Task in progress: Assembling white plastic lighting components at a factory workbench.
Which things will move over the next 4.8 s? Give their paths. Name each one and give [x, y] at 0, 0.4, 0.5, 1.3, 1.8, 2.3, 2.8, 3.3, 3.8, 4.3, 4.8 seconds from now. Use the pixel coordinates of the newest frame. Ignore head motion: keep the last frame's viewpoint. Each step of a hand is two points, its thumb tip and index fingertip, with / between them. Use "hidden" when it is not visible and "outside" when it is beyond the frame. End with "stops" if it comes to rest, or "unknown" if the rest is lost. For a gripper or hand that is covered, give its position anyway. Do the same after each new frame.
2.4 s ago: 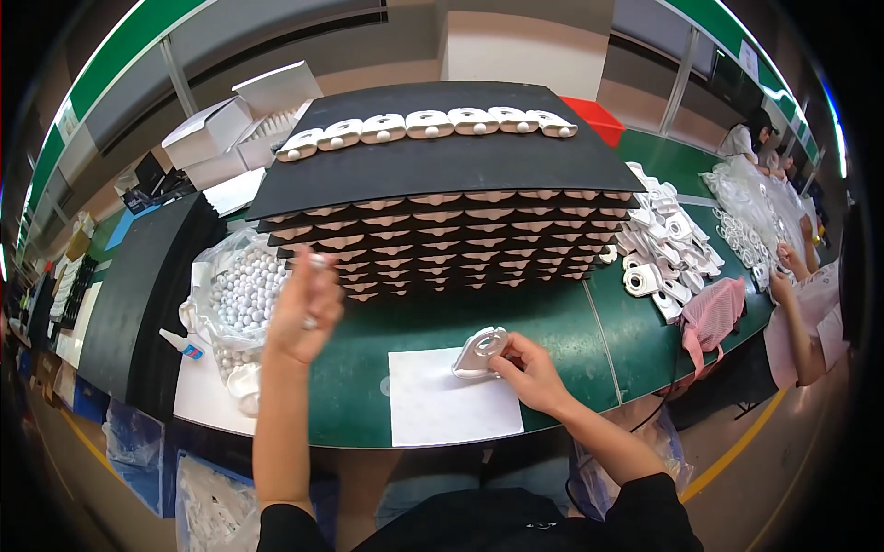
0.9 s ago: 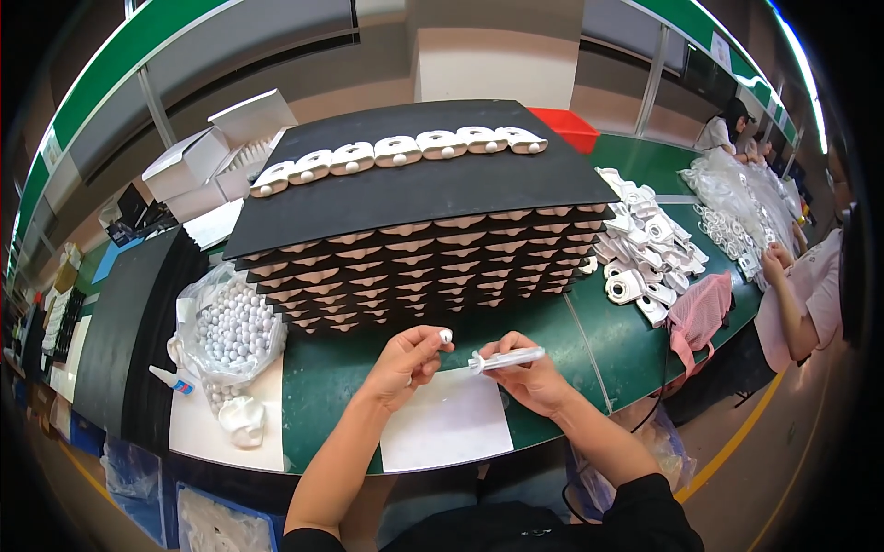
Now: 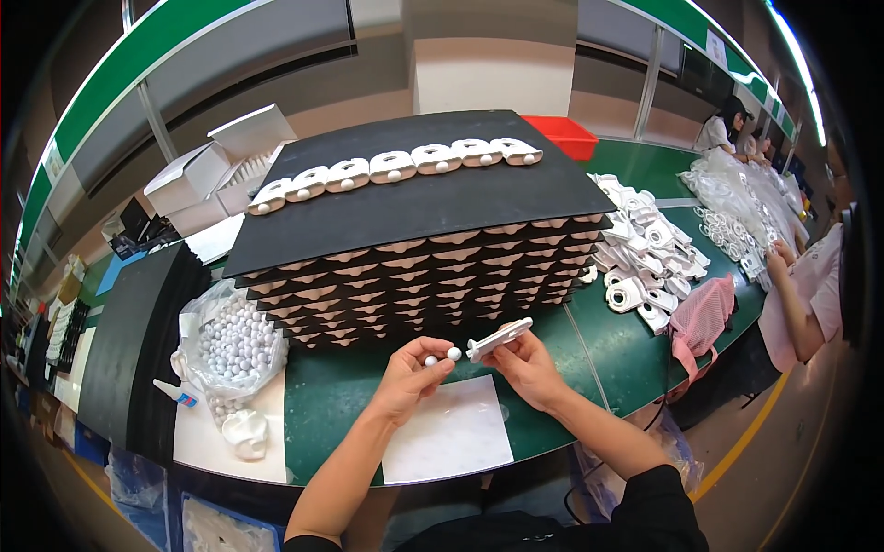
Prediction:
white plastic housing: [500, 338] [494, 340] [491, 340] [562, 116] [544, 151] [551, 153] [576, 200] [505, 363] [504, 381] [491, 335] [590, 141]
left hand: [454, 362]/[451, 350] [459, 371]/[451, 356] [460, 375]/[451, 362] [401, 329]/[415, 332] [405, 351]/[413, 325] [405, 346]/[413, 325] [431, 338]/[441, 334] [492, 357]/[504, 354] [496, 368]/[506, 374] [473, 344]/[492, 334] [472, 333]/[484, 327]
right hand: [497, 349]/[493, 335] [493, 351]/[485, 335] [492, 353]/[484, 336] [577, 122]/[581, 112] [556, 146]/[559, 155] [563, 154]/[566, 160] [585, 217]/[574, 195] [526, 338]/[517, 326] [510, 346]/[514, 344] [504, 353]/[501, 341] [599, 149]/[607, 130]

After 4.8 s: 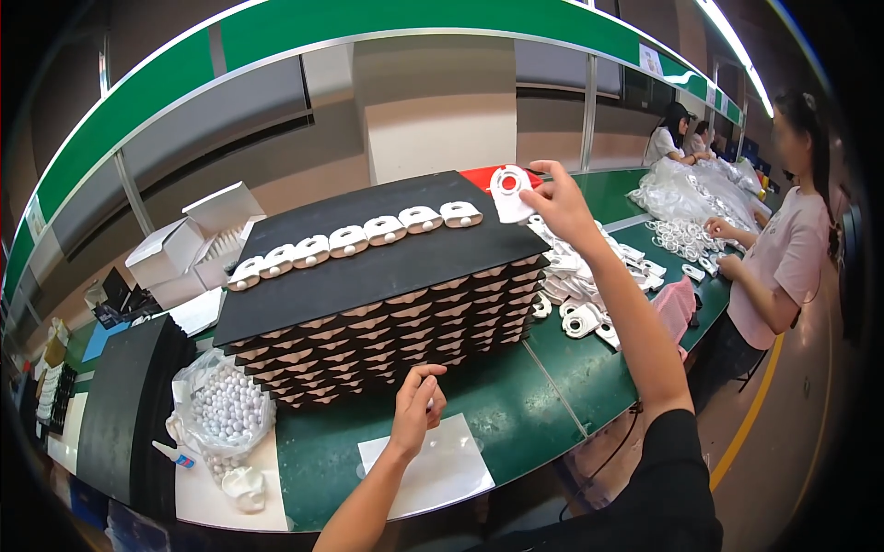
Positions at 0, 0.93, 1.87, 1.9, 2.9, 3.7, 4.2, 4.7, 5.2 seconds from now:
white plastic housing: [511, 193] [475, 209] [483, 209] stops
white plastic housing: [580, 320] [580, 320] [551, 357] [552, 357] [423, 431] [416, 444] [467, 376] [467, 382] [467, 389]
small white ball knob: hidden [420, 402] [419, 381] [421, 380] [413, 366] [412, 363] [425, 374] stops
left hand: [432, 379]/[443, 373] [421, 389]/[428, 372] [409, 373]/[425, 375] [412, 374]/[426, 373] [409, 372]/[414, 361] [407, 369]/[411, 363] [421, 380]/[425, 368] [419, 374]/[426, 364] [430, 381]/[430, 366]
right hand: [524, 197]/[531, 177] [490, 201]/[491, 202] [564, 365]/[555, 346] [565, 363]/[554, 343] [451, 433]/[446, 427] [447, 443]/[441, 433] [477, 384]/[465, 374] [476, 384]/[480, 377] [475, 392]/[483, 384]

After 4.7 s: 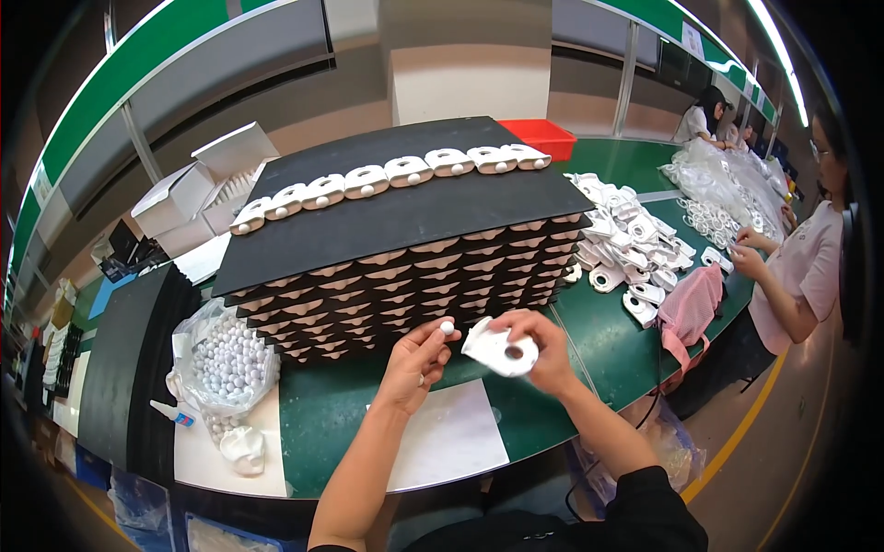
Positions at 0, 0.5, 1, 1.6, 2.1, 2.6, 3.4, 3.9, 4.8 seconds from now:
white plastic housing: [500, 348] [498, 356] [504, 330] [489, 341] [495, 333] [392, 296] [242, 254] stops
small glue bottle with blue label: [175, 415] [175, 415] [175, 415] [175, 415] [175, 415] [175, 415] [179, 415] [181, 415] [488, 378]
white glue bottle cap: [156, 404] [156, 404] [156, 404] [156, 404] [156, 404] [156, 404] [157, 402] [158, 401] [447, 351]
small white ball knob: [447, 327] [453, 332] [466, 342] [472, 369] hidden hidden [233, 272] stops
left hand: [443, 331]/[451, 321] [454, 341]/[455, 324] [467, 352]/[465, 335] [481, 380]/[472, 363] [486, 371]/[481, 337] [366, 352]/[364, 333] [194, 278]/[179, 259] [171, 399]/[156, 400] [448, 353]/[459, 349]
right hand: [504, 348]/[510, 341] [502, 357]/[512, 349] [505, 337]/[503, 331] [498, 351]/[485, 340] [500, 340]/[489, 335] [515, 320]/[506, 322] [519, 325]/[513, 324] [521, 327]/[514, 325] [488, 372]/[471, 378]

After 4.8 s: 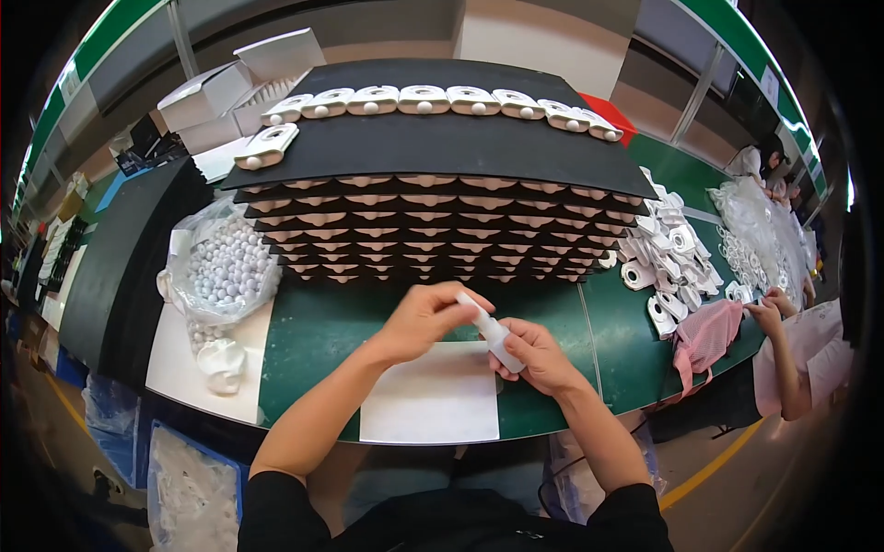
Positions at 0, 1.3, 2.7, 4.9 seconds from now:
small glue bottle with blue label: [500, 342] [482, 366] [473, 323] hidden
white glue bottle cap: [468, 302] [438, 283] [435, 301] hidden
left hand: [470, 304]/[483, 303] [447, 285]/[452, 278] [441, 308]/[450, 304] [169, 330]/[152, 329]
right hand: [506, 336]/[485, 337] [461, 373]/[476, 356] [483, 321]/[477, 317] [499, 300]/[480, 308]

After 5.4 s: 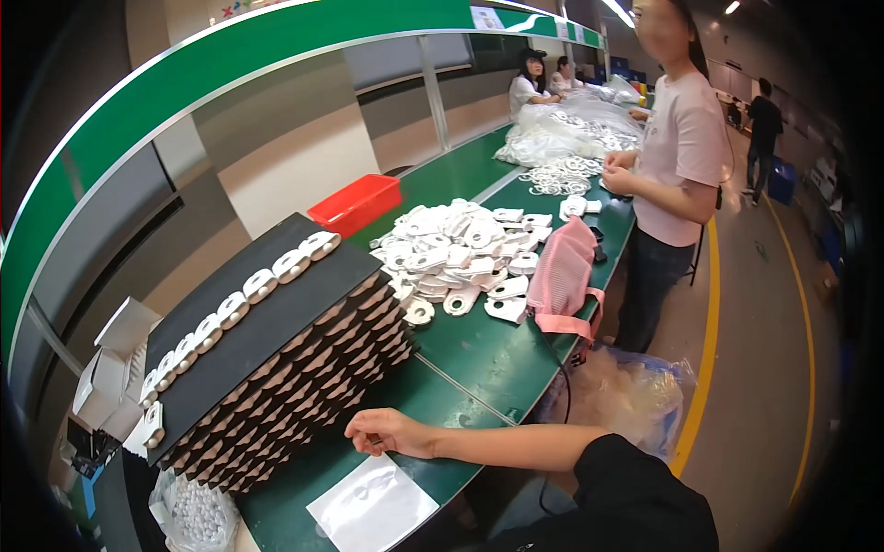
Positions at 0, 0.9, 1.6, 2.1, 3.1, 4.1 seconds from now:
white plastic housing: [508, 288] [507, 286] [496, 304] [459, 313] [376, 478] [389, 425]
small white ball knob: hidden hidden [310, 451] [313, 450] [315, 441] [354, 450]
left hand: outside [202, 551]/[210, 536] [301, 449]/[309, 445] [301, 452]/[309, 439] [309, 452]/[307, 438] [344, 456]/[349, 447]
right hand: [358, 422]/[353, 437] [510, 315]/[509, 305] [502, 310]/[513, 301] [483, 319]/[483, 313] [385, 475]/[382, 469] [387, 433]/[376, 430]

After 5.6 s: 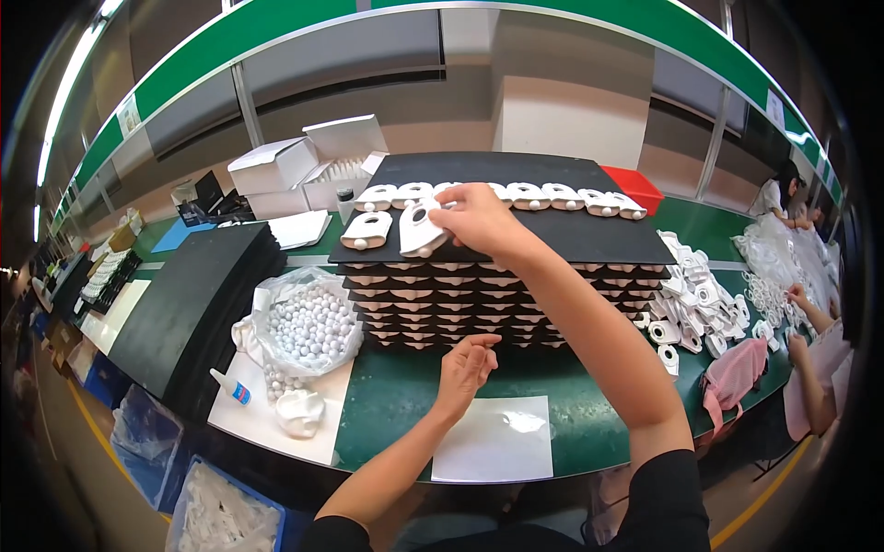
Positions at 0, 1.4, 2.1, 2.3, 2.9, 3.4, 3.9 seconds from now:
white plastic housing: [668, 359] [634, 383] [621, 394] [618, 391] [514, 412] [515, 413] [552, 395]
small white ball knob: [424, 253] [401, 246] stops
handful of small white ball knobs: hidden hidden [279, 314] [296, 326] [491, 373] [488, 376] [494, 382]
left hand: [482, 343]/[498, 339] [324, 319]/[313, 312] [275, 288]/[280, 295] [294, 298]/[300, 300] [503, 345]/[514, 348] [504, 356]/[512, 340] [511, 369]/[513, 355]
right hand: [434, 212]/[439, 207] [628, 401]/[644, 391] [629, 404]/[630, 397] [624, 402]/[624, 396] [527, 420]/[525, 411] [528, 419]/[527, 411] [549, 402]/[546, 393]

